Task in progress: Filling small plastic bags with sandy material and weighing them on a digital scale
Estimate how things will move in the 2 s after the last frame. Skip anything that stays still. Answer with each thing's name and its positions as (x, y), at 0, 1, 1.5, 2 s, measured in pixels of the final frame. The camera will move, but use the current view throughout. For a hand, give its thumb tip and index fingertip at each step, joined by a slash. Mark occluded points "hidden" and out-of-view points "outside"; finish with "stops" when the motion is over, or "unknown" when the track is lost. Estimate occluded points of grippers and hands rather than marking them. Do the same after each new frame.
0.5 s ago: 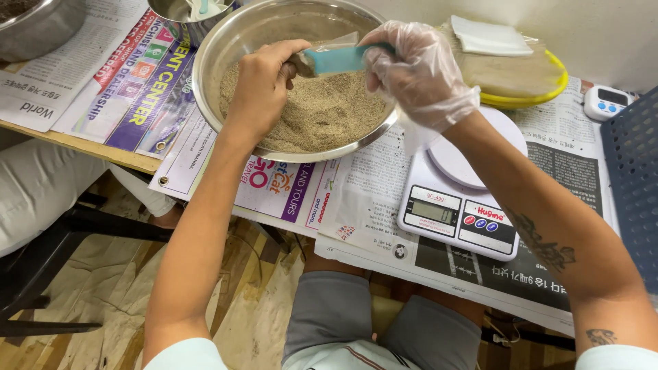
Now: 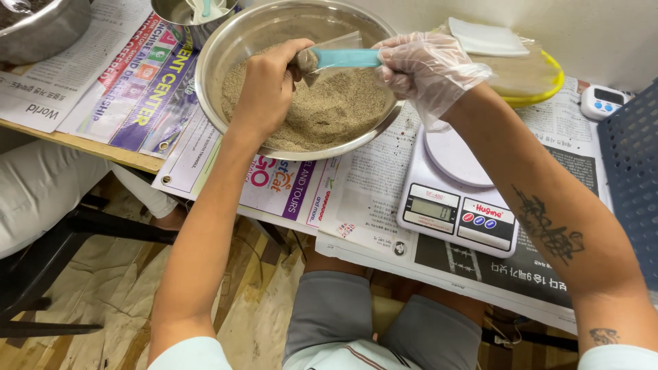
teal plastic scoop: (344, 59) (348, 79) (326, 123) hidden
small clear plastic bag with sandy material: (308, 60) (275, 44) (306, 41) (457, 47)
left hand: (287, 72)/(314, 44) (265, 61)/(272, 44) (307, 61)/(312, 42) (439, 61)/(452, 34)
right hand: (381, 59)/(381, 53) (378, 66)/(373, 79) (356, 122)/(332, 130) (466, 77)/(468, 60)

